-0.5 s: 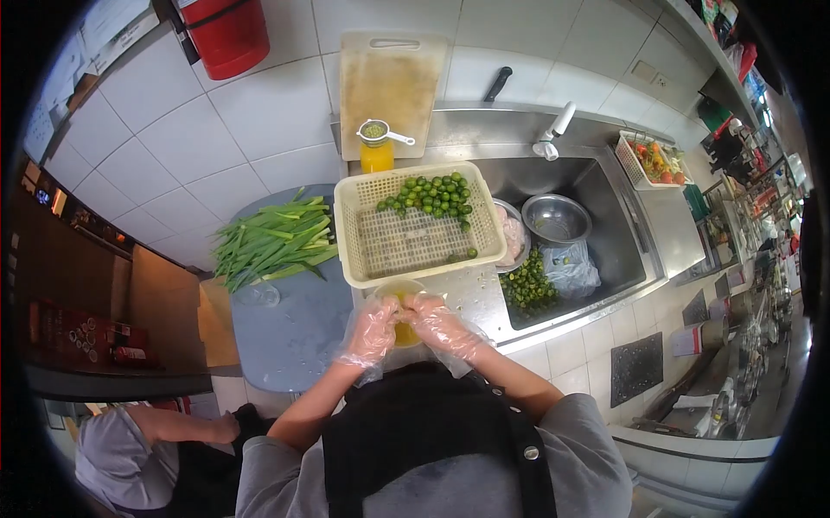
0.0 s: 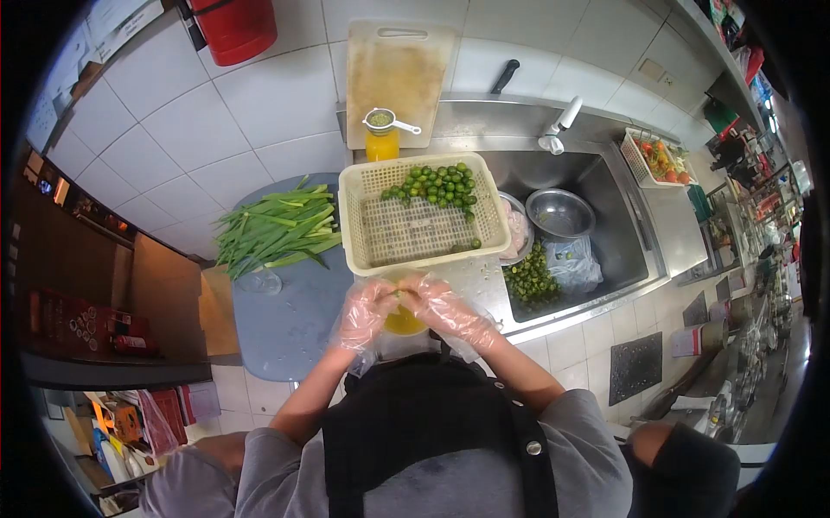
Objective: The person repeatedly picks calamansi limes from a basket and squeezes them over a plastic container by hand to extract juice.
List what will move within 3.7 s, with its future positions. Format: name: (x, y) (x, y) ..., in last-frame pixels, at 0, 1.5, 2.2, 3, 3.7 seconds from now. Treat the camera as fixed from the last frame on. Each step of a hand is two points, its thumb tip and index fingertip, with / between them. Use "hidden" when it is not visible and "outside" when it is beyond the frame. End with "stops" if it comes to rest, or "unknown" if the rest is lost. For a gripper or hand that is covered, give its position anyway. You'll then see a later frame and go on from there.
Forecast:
small green calamansi lime: (476, 243) hidden (397, 281) (397, 299) (400, 296)
left hand: (393, 299)/(394, 288) (409, 307)/(411, 295) (396, 286)/(396, 273) (396, 301)/(401, 289) (398, 297)/(397, 289)
right hand: (406, 295)/(406, 288) (471, 230)/(469, 225) (401, 287)/(398, 270) (404, 299)/(403, 293) (409, 300)/(408, 295)

